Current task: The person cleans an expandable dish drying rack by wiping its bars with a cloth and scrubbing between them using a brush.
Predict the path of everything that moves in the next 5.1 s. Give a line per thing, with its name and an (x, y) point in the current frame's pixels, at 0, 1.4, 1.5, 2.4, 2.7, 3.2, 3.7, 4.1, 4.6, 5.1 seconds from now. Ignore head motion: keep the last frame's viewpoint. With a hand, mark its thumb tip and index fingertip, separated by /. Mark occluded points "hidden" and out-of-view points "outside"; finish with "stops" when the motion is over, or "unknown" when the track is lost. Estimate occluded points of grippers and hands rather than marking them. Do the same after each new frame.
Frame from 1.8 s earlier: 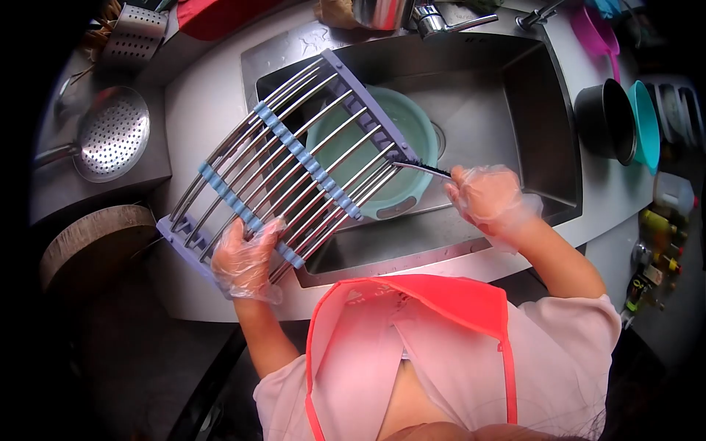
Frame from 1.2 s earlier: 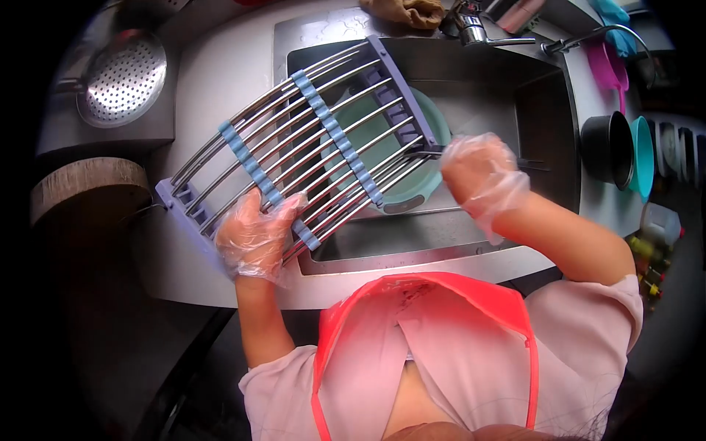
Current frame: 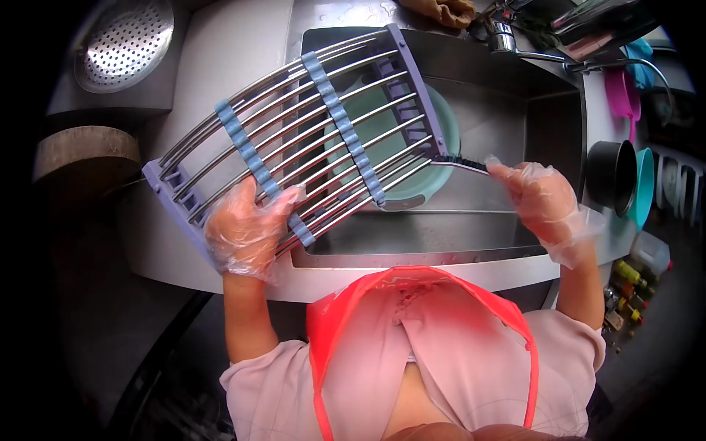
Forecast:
steel dish drying rack with purple ends: (292, 141) (310, 149) (311, 155) (303, 160) (304, 163) (307, 162) (306, 162) (299, 155) stops
black narrow cleaning brush: (496, 173) (482, 187) (474, 188) (508, 199) (499, 199) (487, 188) (462, 178) (451, 183) (480, 199) (488, 192)
left hand: (292, 194)/(266, 185) (290, 196)/(267, 191) (292, 201)/(275, 195) (279, 199)/(273, 188) (281, 201)/(275, 196) (284, 202)/(281, 197) (288, 204)/(278, 207) (277, 200)/(266, 204) (274, 193)/(260, 209) (265, 197)/(264, 201)
right hand: (516, 192)/(501, 171) (489, 210)/(476, 184) (477, 206)/(462, 180) (509, 217)/(498, 194) (498, 217)/(487, 190) (483, 206)/(474, 178) (461, 192)/(454, 170) (453, 192)/(446, 176) (484, 209)/(477, 197) (490, 208)/(479, 191)

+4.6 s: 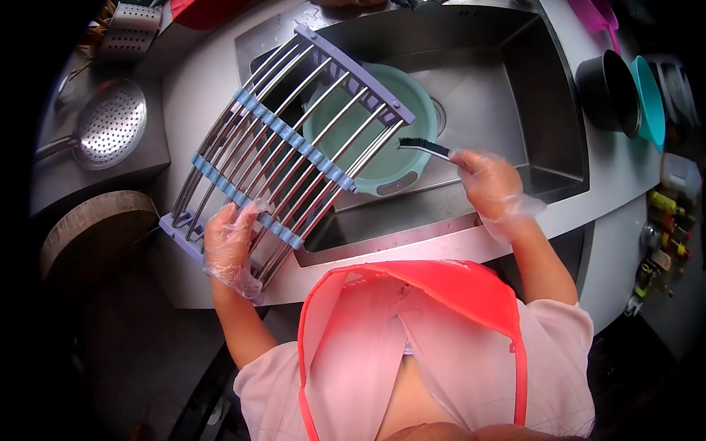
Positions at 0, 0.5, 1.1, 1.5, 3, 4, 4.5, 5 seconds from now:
steel dish drying rack with purple ends: (272, 168) (270, 170) (271, 168) (270, 169) (264, 166) (300, 144) (264, 172) (221, 149)
black narrow cleaning brush: (460, 160) (459, 149) (432, 143) (446, 149) (413, 130) (391, 173) (421, 132) (388, 140)
left hand: (256, 207)/(247, 222) (248, 211)/(251, 215) (249, 206)/(252, 210) (246, 207)/(249, 213) (249, 208)/(238, 224) (297, 180)/(274, 197) (251, 219)/(251, 230) (236, 208)/(222, 206)
right hand: (467, 170)/(456, 159) (468, 166)/(447, 151) (439, 159)/(421, 140) (456, 163)/(437, 148) (403, 136)/(406, 144) (385, 170)/(380, 171) (412, 121)/(410, 128) (386, 145)/(386, 145)

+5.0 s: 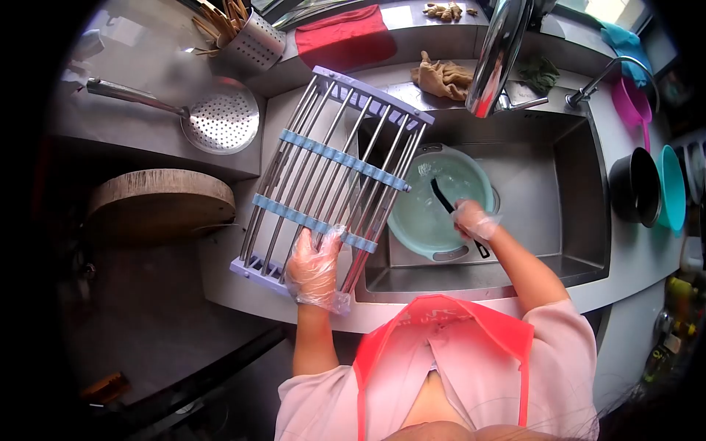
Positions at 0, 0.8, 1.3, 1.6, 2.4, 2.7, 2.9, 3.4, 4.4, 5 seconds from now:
steel dish drying rack with purple ends: (331, 185) (343, 189) (345, 199) (348, 210) (353, 208) (354, 207) (354, 209) (349, 207) (353, 206) (355, 206)
black narrow cleaning brush: (456, 215) (410, 220) (399, 233) (391, 247) (401, 244) (401, 234) (396, 250) (450, 194) (397, 219) (389, 229)
left hand: (331, 236)/(317, 230) (358, 243)/(338, 247) (367, 249)/(349, 262) (364, 251)/(347, 266) (369, 252)/(352, 264) (372, 252)/(354, 264) (370, 254)/(354, 264) (362, 252)/(346, 261) (369, 254)/(355, 262) (371, 253)/(355, 261)
right hand: (453, 219)/(453, 219) (409, 223)/(415, 225) (396, 229)/(399, 235) (390, 239)/(392, 241) (391, 238)/(394, 248) (389, 231)/(390, 242) (389, 237)/(389, 246) (440, 199)/(442, 206) (391, 213)/(390, 223) (384, 238)/(387, 241)

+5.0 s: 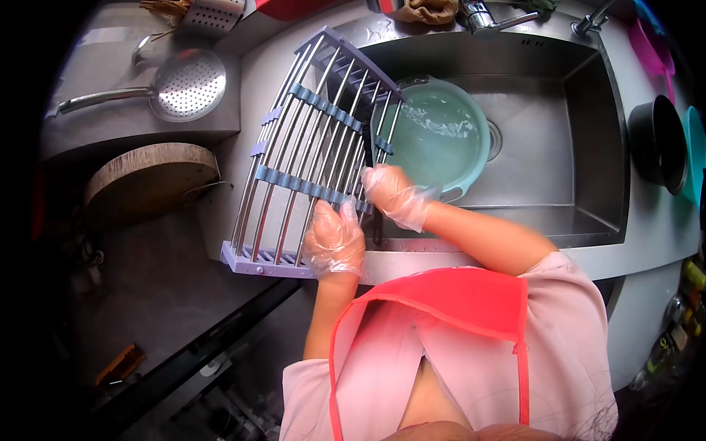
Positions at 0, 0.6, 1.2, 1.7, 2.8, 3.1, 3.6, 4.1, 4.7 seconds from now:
black narrow cleaning brush: (372, 176) (450, 147) (356, 183) (368, 181) (414, 150) (352, 146) (353, 147) (358, 135) (413, 124)
right hand: (366, 186)/(371, 190) (439, 151)/(449, 156) (353, 188)/(360, 189) (367, 189)/(370, 187) (407, 153)/(410, 159) (346, 153)/(350, 154) (350, 154)/(349, 156) (351, 143)/(359, 147) (408, 121)/(411, 129)

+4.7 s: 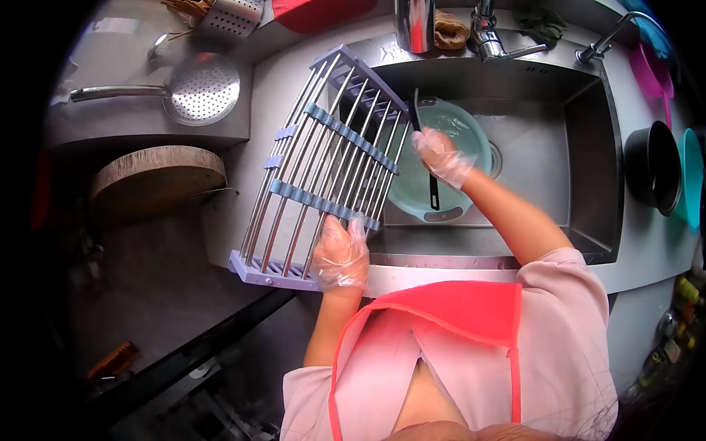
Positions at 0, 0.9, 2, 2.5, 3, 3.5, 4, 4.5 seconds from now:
black narrow cleaning brush: (421, 143) (399, 140) (367, 153) (363, 161) (358, 168) (374, 143) (359, 157) (361, 155)
right hand: (417, 141)/(419, 147) (400, 151)/(403, 154) (355, 158)/(362, 161) (359, 169)/(363, 172) (355, 177)/(361, 181) (366, 145)/(371, 151) (348, 151)/(355, 161) (349, 151)/(355, 155)

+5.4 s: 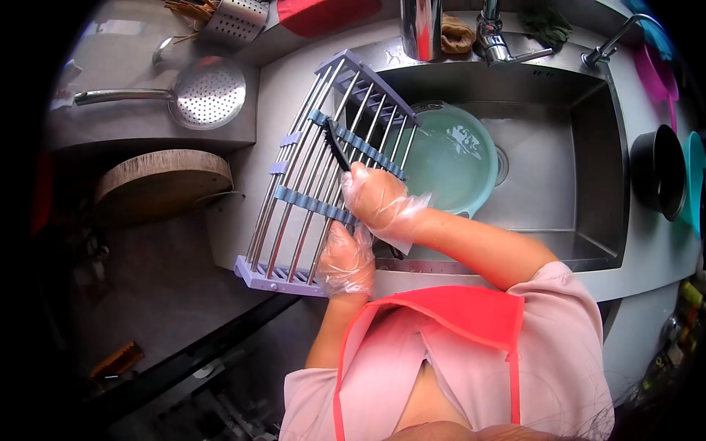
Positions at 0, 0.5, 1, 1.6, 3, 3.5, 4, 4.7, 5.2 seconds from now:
black narrow cleaning brush: (353, 179) (350, 176) (350, 176) (341, 169) (356, 123) (341, 130) (340, 132) (339, 129) (394, 171)
right hand: (348, 174)/(356, 183) (342, 166)/(349, 176) (344, 169)/(353, 178) (336, 164)/(348, 172) (349, 125)/(355, 126) (332, 128)/(340, 131) (333, 133)/(344, 133) (336, 129)/(344, 130) (381, 165)/(391, 166)

